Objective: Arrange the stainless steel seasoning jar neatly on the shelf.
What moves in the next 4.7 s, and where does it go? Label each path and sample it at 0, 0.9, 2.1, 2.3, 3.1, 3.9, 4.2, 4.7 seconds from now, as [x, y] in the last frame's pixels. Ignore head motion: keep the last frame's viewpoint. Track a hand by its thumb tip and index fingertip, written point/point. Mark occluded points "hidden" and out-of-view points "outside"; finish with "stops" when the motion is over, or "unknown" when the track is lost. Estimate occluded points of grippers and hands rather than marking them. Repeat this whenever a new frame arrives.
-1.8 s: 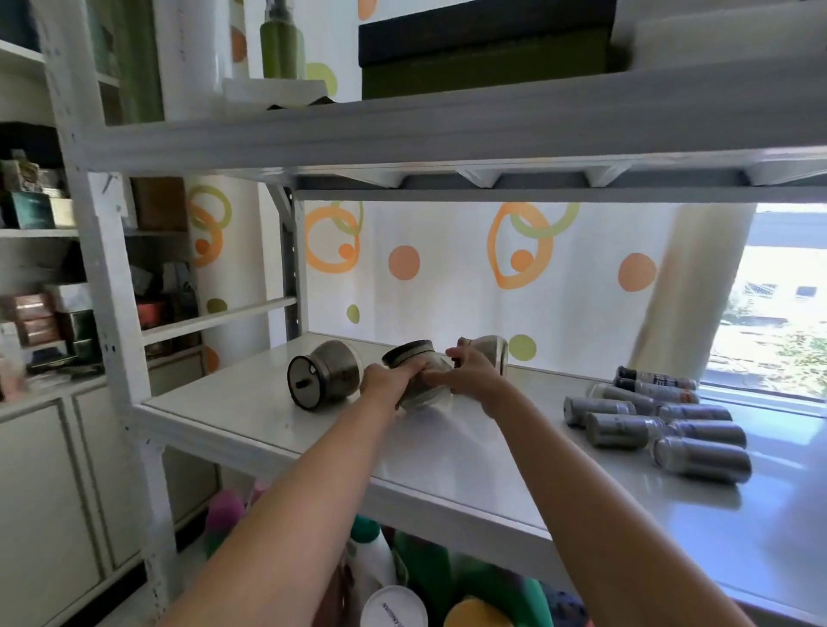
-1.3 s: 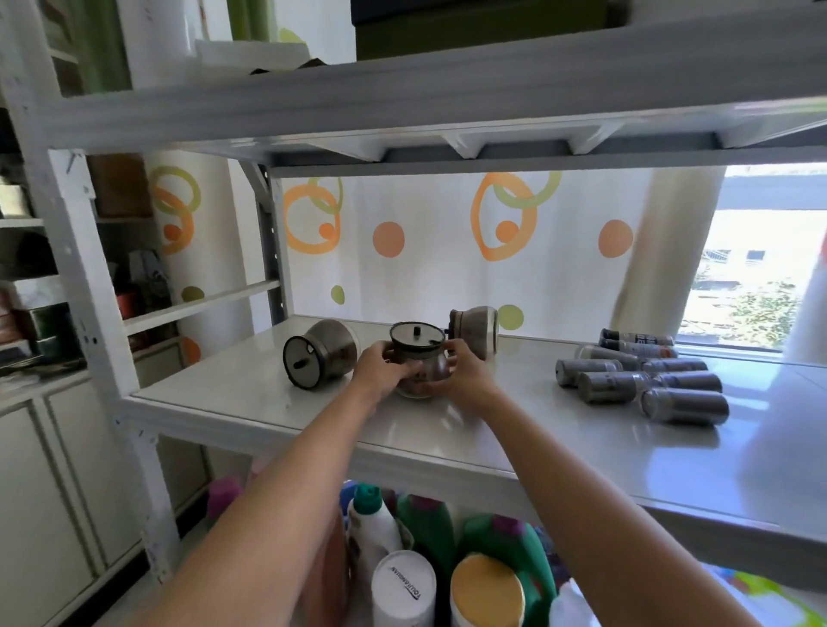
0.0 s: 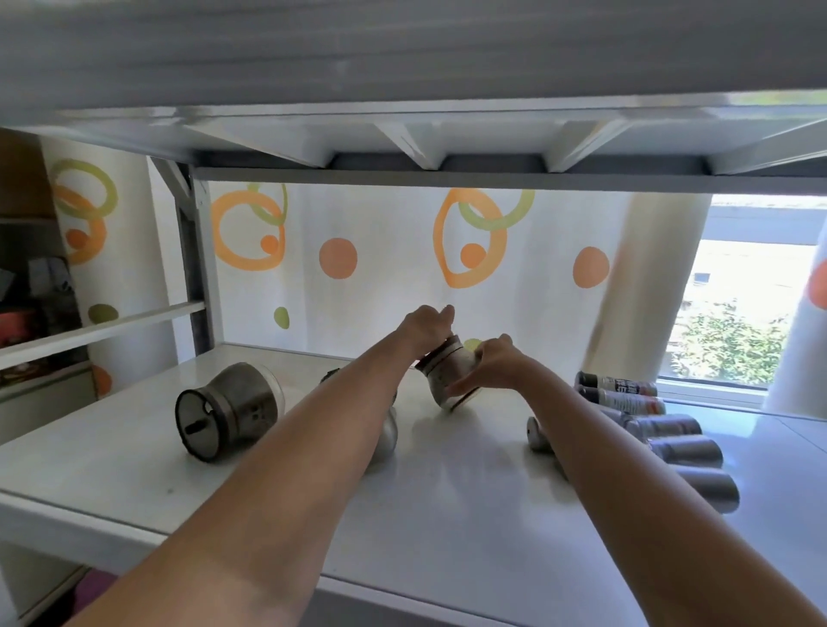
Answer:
stainless steel seasoning jar with lid: [450, 372] [469, 390] [460, 379] stops
stainless steel seasoning jar with lid: [230, 410] [230, 410] [225, 416] [228, 403] [354, 306] [464, 423] stops
left hand: [451, 309]/[448, 341] [478, 320]/[473, 342] [234, 407]/[216, 409] [249, 391]/[224, 391] [299, 244]/[345, 295] [452, 331]/[447, 402] [452, 330]/[435, 387] [537, 365]/[515, 349]
right hand: [444, 393]/[471, 368] [464, 399]/[504, 364] [253, 434]/[222, 367] [253, 438]/[249, 369] [328, 325]/[349, 307] [441, 461]/[458, 422] [461, 461]/[461, 422] [719, 440]/[693, 422]

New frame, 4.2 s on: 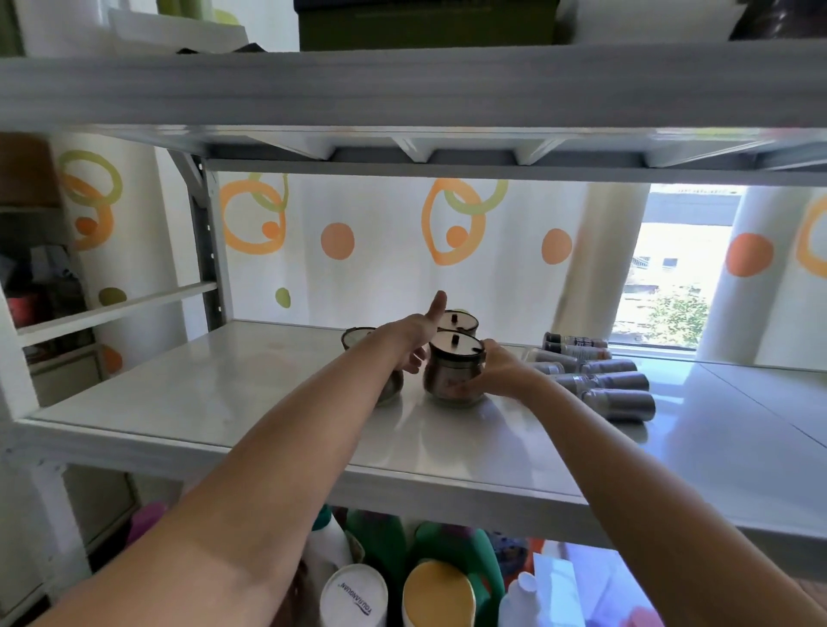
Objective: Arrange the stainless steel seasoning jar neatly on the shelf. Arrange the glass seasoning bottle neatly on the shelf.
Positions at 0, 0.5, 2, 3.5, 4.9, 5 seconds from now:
steel-sleeved glass shaker: [620, 405] [620, 405] [650, 393] [653, 400] stops
steel-sleeved glass shaker: [571, 385] [571, 385] [571, 385] [555, 373] [563, 375] [563, 375]
steel-sleeved glass shaker: [547, 370] [547, 370] [547, 370] hidden [515, 369] [514, 367]
left hand: [445, 292]/[430, 341] [510, 315]/[493, 306] [650, 412]/[641, 406] [542, 369]/[546, 352] [515, 380]/[508, 372] [514, 381]/[506, 373]
right hand: [454, 391]/[453, 365] [641, 364]/[624, 355] [644, 411]/[647, 368] [551, 396]/[560, 373] [556, 381]/[546, 363] [554, 379]/[547, 364]

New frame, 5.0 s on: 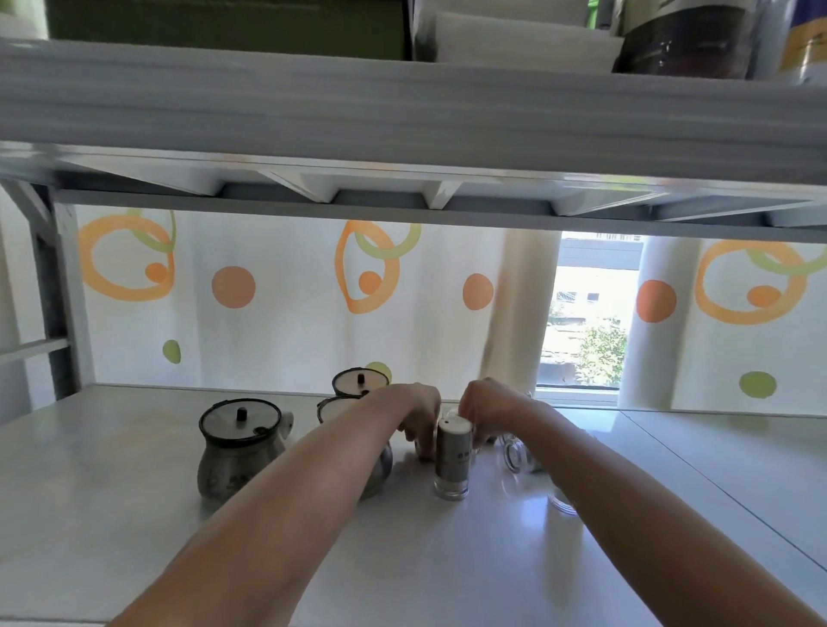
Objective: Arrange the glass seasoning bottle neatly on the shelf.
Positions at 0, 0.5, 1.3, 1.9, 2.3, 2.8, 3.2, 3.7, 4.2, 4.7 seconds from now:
steel-sleeved glass shaker: [425, 438] [435, 429] [442, 410] stops
steel-sleeved glass shaker: [521, 454] [521, 454] [521, 454] [539, 457] [541, 451] [569, 418] [577, 422] stops
steel-sleeved glass shaker: [536, 441] [536, 441] [536, 441] [536, 441] [536, 441] [536, 441] [536, 441] [548, 433] [554, 429] [562, 411]
left hand: [427, 453]/[420, 441] [448, 413]/[443, 395] [520, 433]/[516, 417] [534, 450]/[531, 437] [539, 454]/[539, 436] [553, 436]/[551, 434] [563, 442]/[556, 445] [521, 436]/[515, 411] [529, 419]/[531, 412] [544, 422]/[541, 420]
right hand: [472, 448]/[464, 429] [464, 439]/[464, 428] [582, 421]/[590, 455] [570, 443]/[588, 472] [562, 441]/[560, 442] [575, 431]/[579, 405] [581, 439]/[577, 414] [622, 396]/[583, 410] [608, 400]/[581, 419] [602, 393]/[574, 399]

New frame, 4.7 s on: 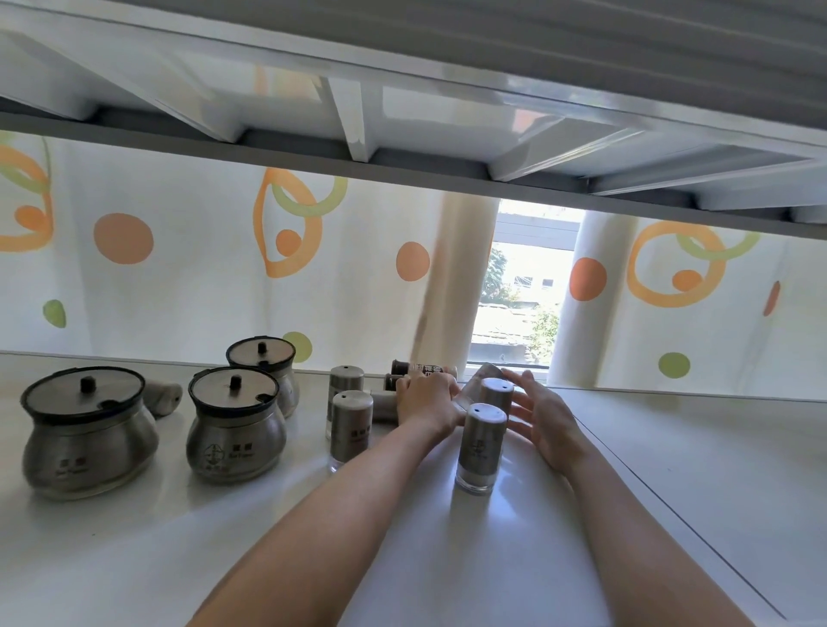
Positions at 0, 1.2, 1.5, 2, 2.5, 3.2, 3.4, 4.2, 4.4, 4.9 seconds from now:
steel-sleeved glass shaker: [384, 406] [384, 406] [387, 410] [391, 386] [393, 407] [398, 402] stops
black-capped glass spice bottle: [416, 390] [416, 390] [416, 390] [416, 390] [416, 390] [416, 390] [410, 382] [398, 376] [379, 362] [346, 361]
left hand: [463, 398]/[461, 396] [418, 392]/[417, 367] [393, 393]/[400, 374] [406, 393]/[395, 372] [399, 408]/[388, 388] [379, 358]/[383, 352] [382, 375]/[388, 359] [383, 371]/[380, 366] [380, 347]/[383, 340] [373, 339]/[364, 328]
right hand: [522, 369]/[495, 374] [525, 326]/[487, 333] [445, 334]/[438, 336] [429, 385]/[421, 363] [411, 391]/[408, 373] [437, 359]/[424, 354] [435, 375]/[423, 365] [426, 378]/[418, 367] [407, 365]/[402, 357] [406, 354]/[405, 347]

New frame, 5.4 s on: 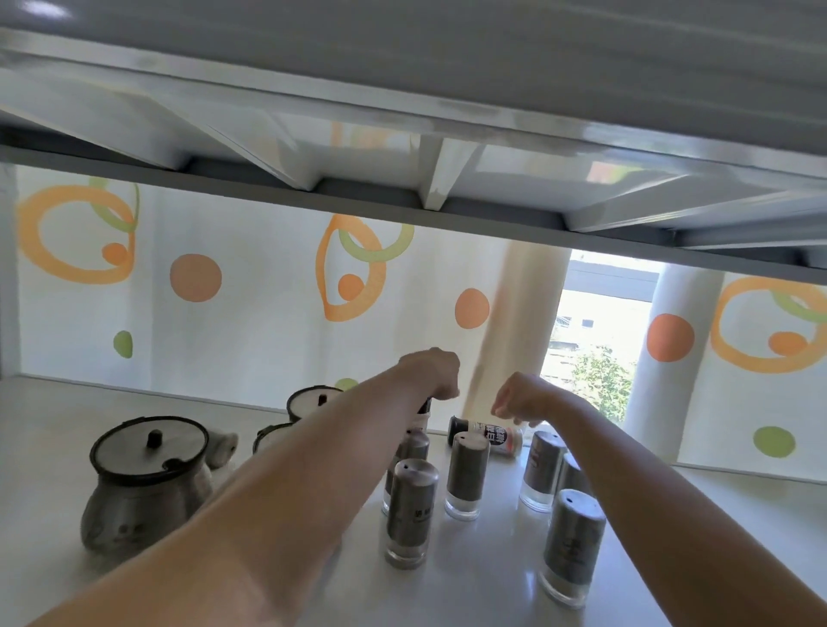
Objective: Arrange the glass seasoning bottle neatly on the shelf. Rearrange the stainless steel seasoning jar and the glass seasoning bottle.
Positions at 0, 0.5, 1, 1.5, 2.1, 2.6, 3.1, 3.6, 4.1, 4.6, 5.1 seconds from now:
black-capped glass spice bottle: [486, 436] [494, 435] [497, 437] [485, 425] [489, 432] [485, 416] stops
small pale-capped spice bottle: [220, 447] [220, 447] [220, 447] [220, 447] [220, 447] [220, 447] hidden hidden hidden hidden [201, 380]
left hand: [452, 386]/[444, 378] [453, 416]/[458, 406] [464, 418]/[465, 410] [484, 392]/[488, 387] [494, 394]/[495, 392] [496, 373]/[481, 375] [298, 322]/[300, 310] [168, 361]/[166, 377] [148, 405]/[170, 398] [182, 429]/[205, 421] [200, 382]/[214, 361]
right hand: [502, 412]/[497, 412] [507, 425]/[502, 421] [513, 429]/[499, 422] [503, 423]/[498, 412] [498, 420]/[510, 405] [495, 401]/[515, 384] [379, 355]/[401, 352] [181, 383]/[224, 377] [219, 393]/[223, 385] [238, 430]/[226, 408] [243, 404]/[249, 380]

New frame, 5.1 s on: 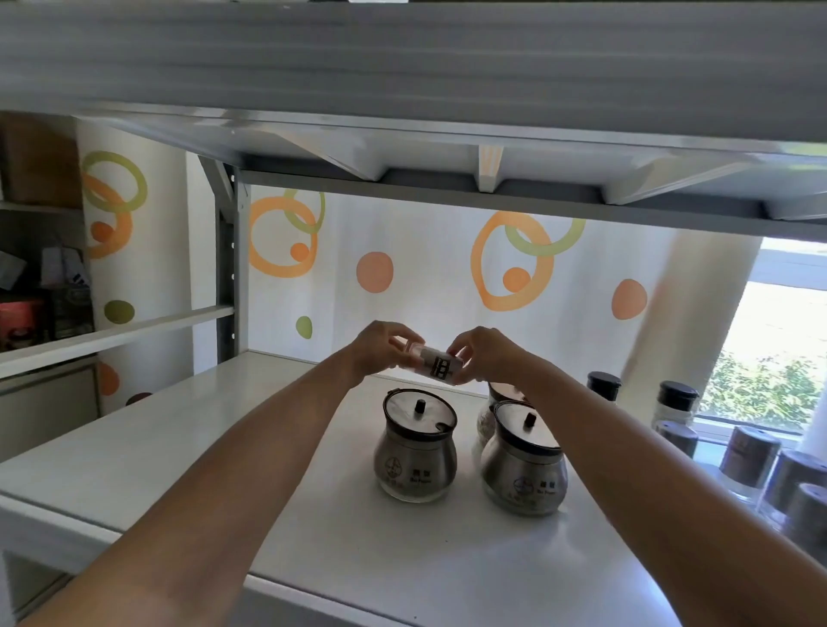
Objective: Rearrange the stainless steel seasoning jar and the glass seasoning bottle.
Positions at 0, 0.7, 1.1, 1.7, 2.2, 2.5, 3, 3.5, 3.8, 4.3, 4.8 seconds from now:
stainless steel seasoning jar with lid: [416, 446] [416, 446] [416, 446] [416, 447] [413, 457] [423, 464] stops
stainless steel seasoning jar with lid: [498, 407] [498, 407] [498, 407] [498, 407] [498, 407] [498, 407] [498, 407] [498, 407] [498, 407] [528, 400] [530, 400]
small pale-capped spice bottle: [433, 362] [440, 384] [455, 409] stops
left hand: [418, 363]/[421, 346] [418, 385]/[428, 377] [380, 344]/[398, 372] [375, 365]/[420, 396] [381, 363]/[421, 399] [380, 278]/[415, 291] [524, 353]/[536, 398] [522, 329]/[518, 378] [506, 393]/[508, 374] [525, 402]/[511, 392] [549, 381]/[529, 377]
right hand: [452, 384]/[448, 364] [438, 379]/[422, 374] [432, 359]/[420, 349] [425, 413]/[424, 404] [423, 411]/[422, 404] [535, 376]/[525, 365] [533, 419]/[532, 413] [535, 413]/[524, 403] [531, 374]/[524, 367] [525, 382]/[522, 377] [528, 373]/[526, 375]

